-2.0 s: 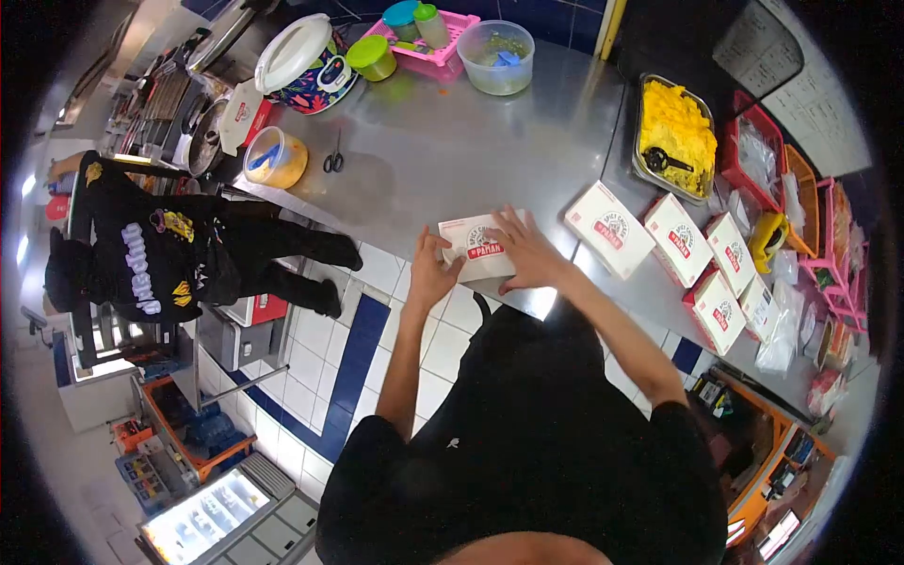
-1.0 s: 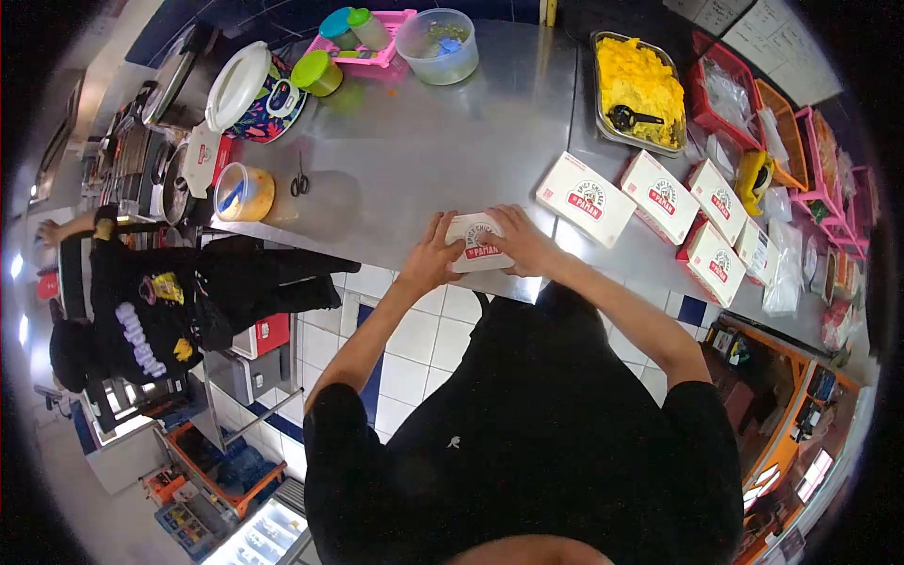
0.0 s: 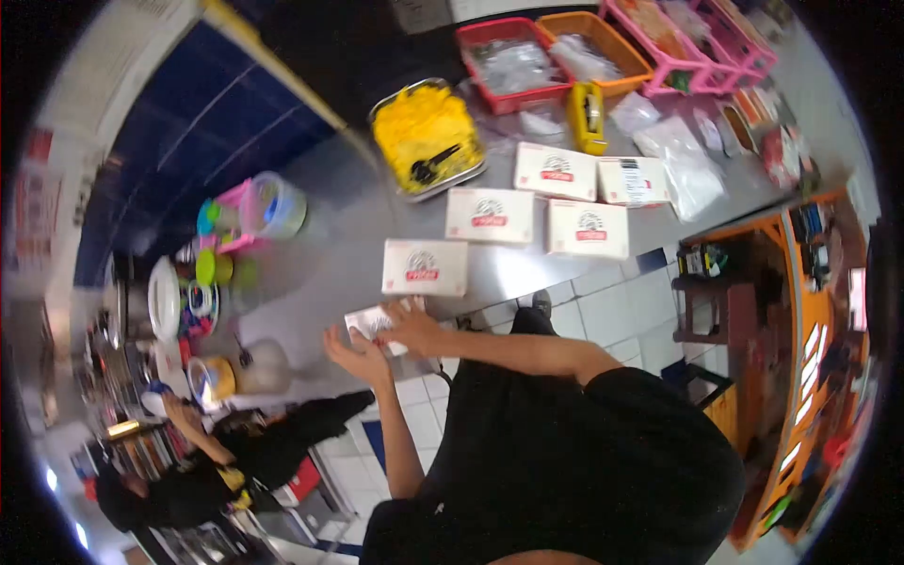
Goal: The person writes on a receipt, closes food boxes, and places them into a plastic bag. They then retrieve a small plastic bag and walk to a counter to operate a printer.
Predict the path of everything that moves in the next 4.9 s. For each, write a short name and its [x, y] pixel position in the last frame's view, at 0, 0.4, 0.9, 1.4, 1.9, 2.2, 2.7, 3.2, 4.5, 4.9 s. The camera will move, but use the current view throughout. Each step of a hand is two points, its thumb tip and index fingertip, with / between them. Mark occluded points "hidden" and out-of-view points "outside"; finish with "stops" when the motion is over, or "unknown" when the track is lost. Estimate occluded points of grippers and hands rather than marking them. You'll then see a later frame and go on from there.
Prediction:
white and red food box: [381, 326] [392, 319] [410, 306] [416, 309] [403, 314] [387, 320] [361, 344] [358, 345] [380, 333] [395, 329]
strip of clear tape: hidden hidden hidden [600, 150] [588, 158] [388, 334] [374, 359] [375, 354] hidden hidden
left hand: [354, 326]/[340, 321] [585, 135]/[580, 133] [598, 123]/[595, 131] [602, 147]/[601, 158] [582, 160]/[579, 165] [398, 333]/[395, 326] [378, 360]/[376, 352] [385, 352]/[375, 348] [383, 354]/[379, 339] [391, 353]/[384, 341]
right hand: [405, 350]/[380, 328] [383, 344]/[373, 328] [393, 340]/[380, 332] [397, 342]/[386, 335] [390, 345]/[382, 339] [386, 351]/[379, 338] [396, 355]/[390, 339] [396, 352]/[384, 326] [403, 355]/[380, 322] [449, 328]/[441, 307]

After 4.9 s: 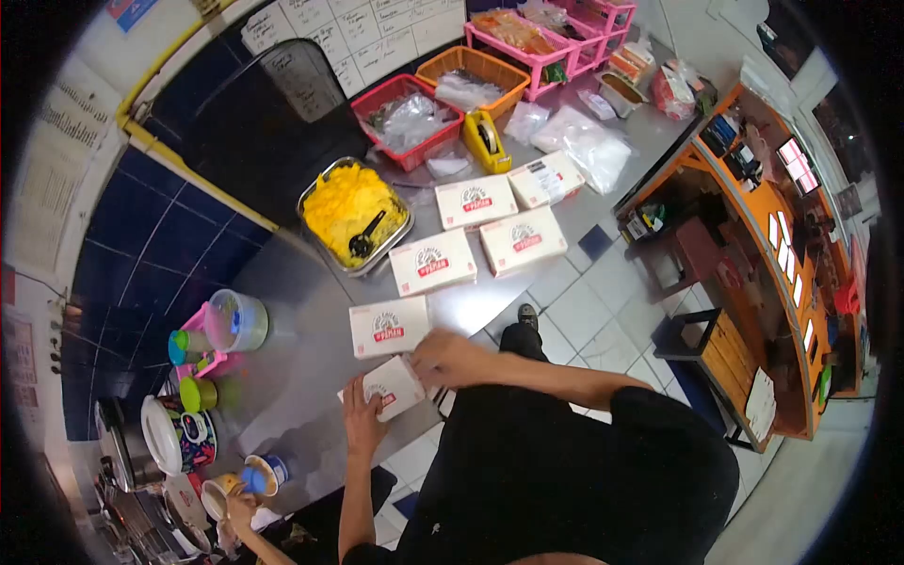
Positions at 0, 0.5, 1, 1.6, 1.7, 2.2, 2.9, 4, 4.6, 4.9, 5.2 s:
clear plastic bag: hidden hidden hidden [763, 85] [763, 85] [775, 82] [773, 97] [709, 196] [727, 226] [731, 241] [711, 278]
left hand: [390, 418]/[379, 408] [500, 301]/[482, 291] [596, 161]/[587, 151] [687, 140]/[684, 141] [701, 131]/[699, 130] [781, 96]/[782, 95] [782, 90]/[779, 88] [695, 168]/[692, 169] [717, 219]/[715, 227] [722, 233]/[720, 241] [716, 273]/[716, 281]
right hand: [432, 372]/[417, 355] [581, 132]/[579, 135] [692, 155]/[690, 157] [770, 97]/[770, 94] [767, 95]/[769, 89] [786, 82]/[787, 86] [782, 92]/[768, 84] [714, 189]/[703, 187] [749, 221]/[740, 216] [738, 221]/[734, 218] [710, 253]/[708, 252]

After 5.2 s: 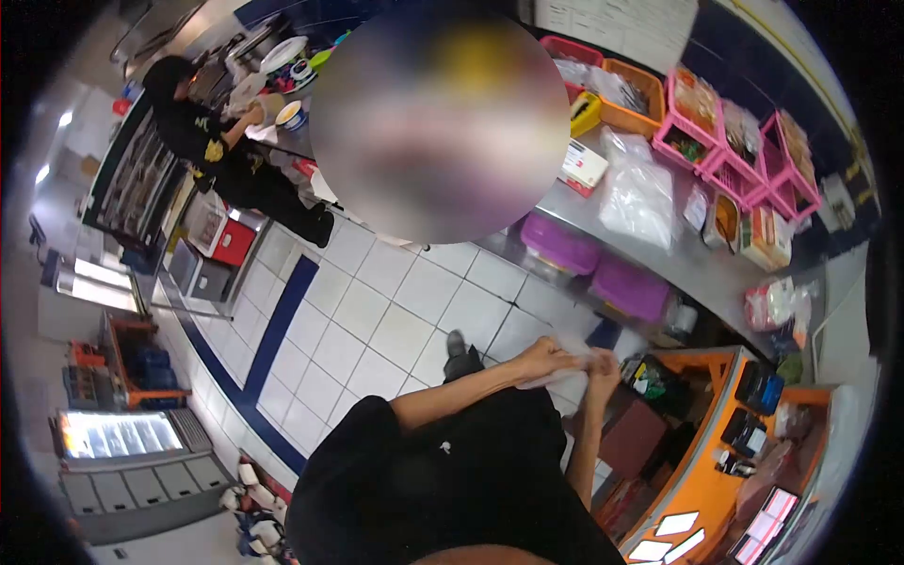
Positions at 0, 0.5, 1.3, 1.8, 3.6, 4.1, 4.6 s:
clear plastic bag: [565, 362] [425, 286] [369, 215] [354, 201] [486, 259] [391, 220] [370, 190]
left hand: [569, 356]/[562, 364] [343, 270]/[333, 288] [327, 213]/[327, 208] [326, 200]/[323, 189] [390, 246]/[395, 248] [356, 135]/[370, 119] [354, 146]/[377, 126]
right hand: [598, 356]/[598, 356] [523, 311]/[526, 308] [398, 207]/[398, 194] [395, 179]/[389, 186] [448, 322]/[462, 318] [429, 209]/[437, 211] [407, 178]/[420, 177]

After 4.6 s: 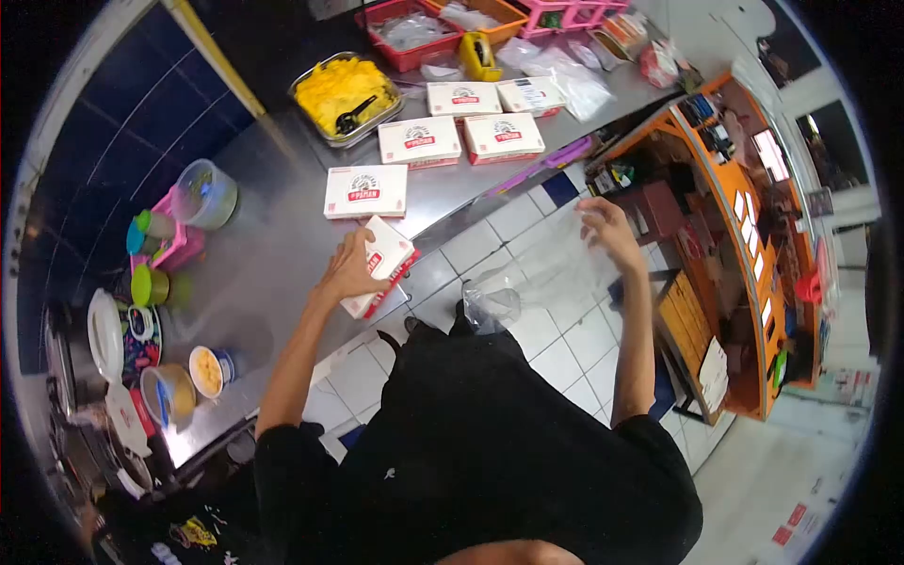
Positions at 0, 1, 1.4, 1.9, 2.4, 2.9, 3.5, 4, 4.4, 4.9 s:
white and red food box: [374, 266] [326, 264] [296, 304] [318, 289] [318, 287] [301, 305] stops
white and red food box: [366, 191] [366, 191] [366, 191] [366, 191] [366, 191] [366, 191] [369, 189] [354, 149] [362, 257] [346, 274]
clear plastic bag: [534, 275] [363, 293] [304, 311] [320, 297] [330, 283] [326, 273] [349, 270] [344, 280] [314, 264] [322, 277]
left hand: [384, 285]/[370, 239] [343, 252]/[272, 262] [310, 283]/[255, 284] [349, 301]/[304, 282] [335, 286]/[300, 283] [327, 299]/[290, 301] [366, 207]/[371, 177] [355, 186]/[334, 135] [368, 261]/[303, 225] [343, 256]/[309, 252]
right hand: [586, 218]/[580, 208] [421, 402]/[422, 396] [369, 319]/[357, 332] [352, 275]/[351, 248] [384, 239]/[384, 220] [374, 217]/[357, 201] [408, 247]/[400, 236] [397, 235]/[399, 244] [386, 183]/[376, 198] [391, 249]/[396, 258]

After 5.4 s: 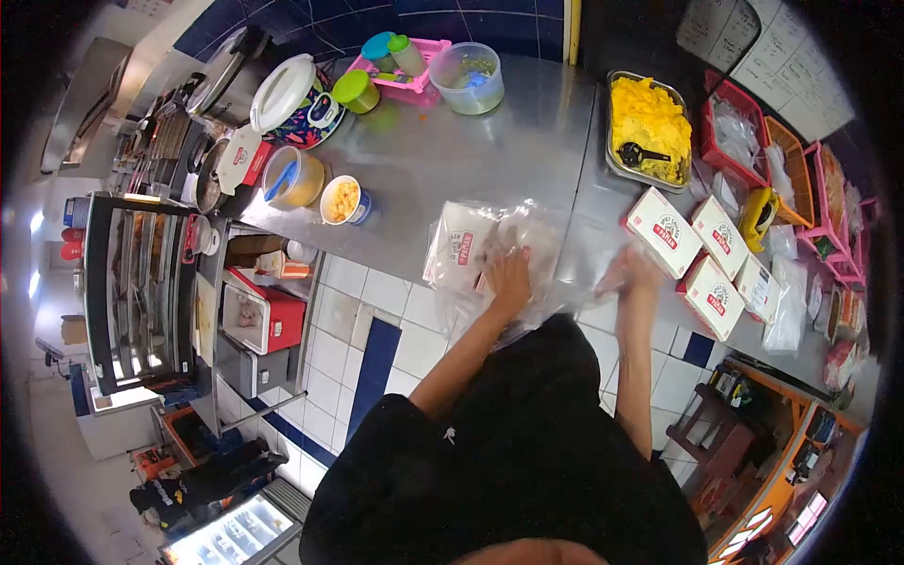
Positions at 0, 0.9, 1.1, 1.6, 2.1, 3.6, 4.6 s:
white and red food box: [458, 247] [458, 247] [458, 246] [466, 239] [539, 279] hidden hidden
white and red food box: [662, 232] [662, 232] [662, 232] [662, 232] [671, 238] [460, 248] [457, 248]
clear plastic bag: [523, 268] [496, 264] [488, 268] [500, 262] [563, 297] [467, 270] [608, 282]
left hand: [536, 263]/[505, 235] [496, 291]/[519, 248] [491, 269]/[483, 226] [503, 298]/[526, 258] [662, 257]/[678, 240] [492, 255]/[450, 203] [722, 255]/[737, 250]
right hand: [624, 255]/[608, 266] [611, 259]/[599, 278] [591, 266]/[585, 291] [618, 277]/[601, 292] [584, 341]/[581, 323] [579, 281]/[554, 265] [594, 332]/[585, 339]

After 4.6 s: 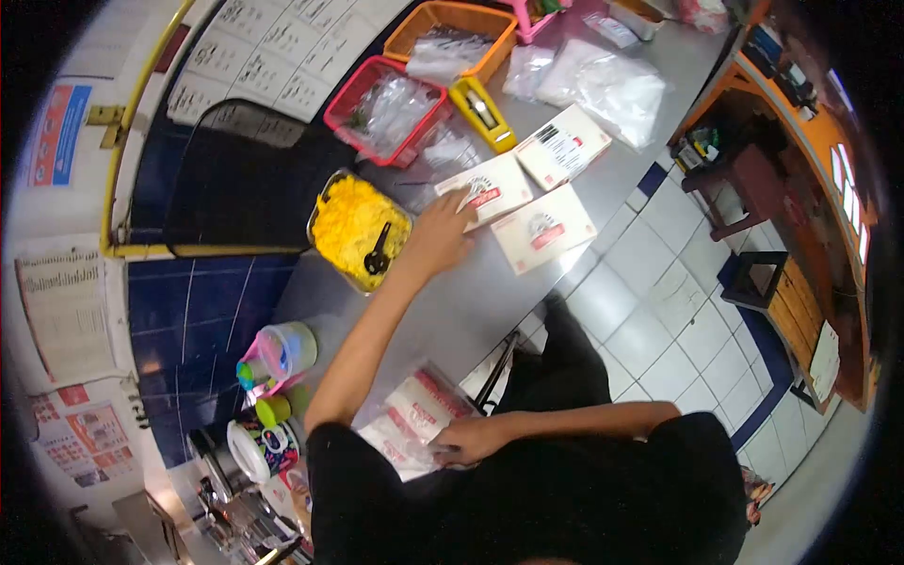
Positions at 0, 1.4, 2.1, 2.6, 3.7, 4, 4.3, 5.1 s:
white and red food box: [395, 444] [395, 444] [395, 444] [390, 450] [379, 462] [379, 462] [379, 462] hidden
white and red food box: [484, 191] [436, 471] [428, 416] [411, 429] [411, 422] [411, 422] [411, 422] hidden
clear plastic bag: [417, 421] [366, 480] [368, 492] [400, 457] [372, 479] [339, 514] [356, 494] [454, 409]
left hand: [469, 244]/[471, 216] [421, 488]/[387, 463] [427, 449]/[408, 448] [410, 467]/[403, 475] [388, 478]/[385, 472] [329, 526]/[339, 528] [322, 528]/[317, 522] [562, 262]/[546, 212]
right hand: [437, 462]/[451, 458] [406, 475]/[399, 463] [399, 478]/[397, 480] [416, 470]/[409, 466] [372, 520]/[362, 524] [362, 523]/[350, 523] [371, 532]/[361, 526] [431, 477]/[412, 471]

